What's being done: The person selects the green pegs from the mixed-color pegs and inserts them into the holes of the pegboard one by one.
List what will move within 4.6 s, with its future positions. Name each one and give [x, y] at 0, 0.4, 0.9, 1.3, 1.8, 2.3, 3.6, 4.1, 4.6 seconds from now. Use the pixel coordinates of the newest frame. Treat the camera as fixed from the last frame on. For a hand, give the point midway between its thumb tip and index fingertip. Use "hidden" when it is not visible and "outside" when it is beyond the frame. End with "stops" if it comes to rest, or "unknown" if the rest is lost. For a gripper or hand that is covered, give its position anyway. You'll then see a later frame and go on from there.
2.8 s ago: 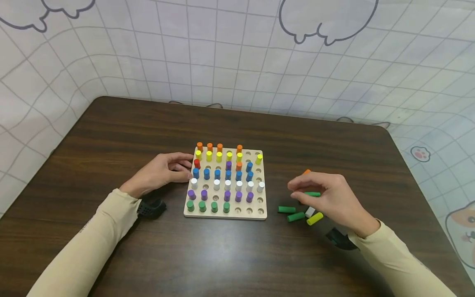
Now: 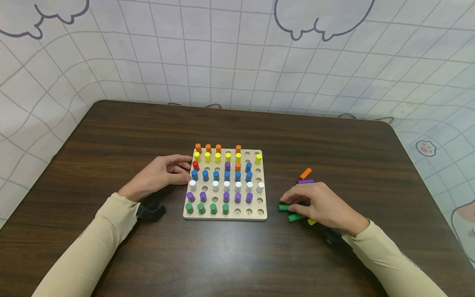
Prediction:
green cylindrical peg: [285, 208] [285, 207] [284, 208] [283, 208] [282, 204] [282, 205] [268, 207] [259, 209] [249, 208]
right hand: [283, 204] [282, 206] [281, 207] [279, 207] [279, 202] [280, 204] [267, 207] [257, 209] [248, 207]

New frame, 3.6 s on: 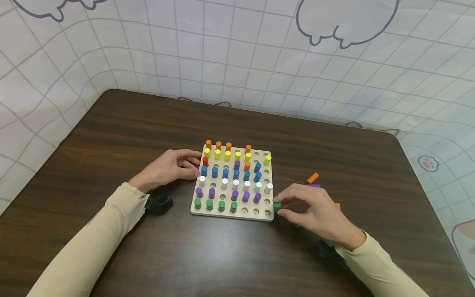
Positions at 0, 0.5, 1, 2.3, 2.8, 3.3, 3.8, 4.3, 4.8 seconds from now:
green cylindrical peg: [278, 207] [268, 209] [258, 207] [247, 208] stops
right hand: [275, 207] [265, 208] [256, 207] [245, 208] [245, 207] [248, 205] [261, 198] [278, 192] [296, 191]

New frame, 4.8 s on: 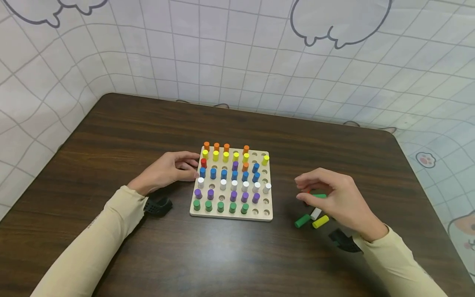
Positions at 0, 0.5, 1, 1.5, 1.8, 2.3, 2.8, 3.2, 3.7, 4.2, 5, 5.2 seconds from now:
green cylindrical peg: [319, 196] [319, 196] [319, 196] [319, 196] [319, 196] [319, 196] [318, 197] [320, 197] [320, 196] [320, 194] [313, 194] [309, 196]
right hand: [295, 191] [307, 188] [318, 186] [322, 185] [320, 188] [316, 190] [314, 193] [317, 194] [317, 195] [316, 193] [309, 194] [306, 196]

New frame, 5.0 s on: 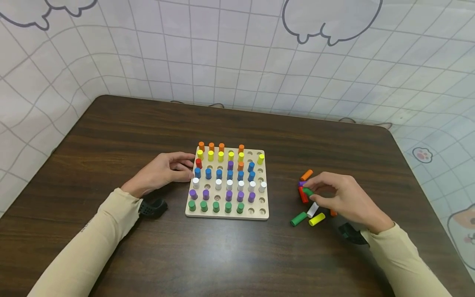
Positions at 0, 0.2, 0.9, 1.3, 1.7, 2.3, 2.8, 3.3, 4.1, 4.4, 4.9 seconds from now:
green cylindrical peg: [308, 192] [304, 194] [289, 192] [279, 196] [268, 202] [256, 204] [253, 207] stops
right hand: [305, 192] [302, 194] [286, 192] [277, 196] [266, 200] [256, 203] [253, 206] [252, 207] [258, 203] [269, 199] [285, 198]

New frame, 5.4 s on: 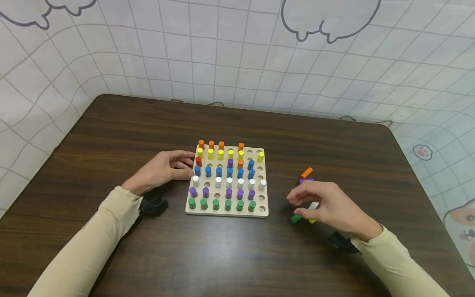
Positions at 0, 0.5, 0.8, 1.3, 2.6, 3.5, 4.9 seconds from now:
green cylindrical peg: [296, 218] [296, 218] [296, 218] [295, 216] [290, 221] [282, 209] hidden
right hand: [291, 205] [294, 209] [295, 212] [293, 214] [285, 221] [280, 209] unknown

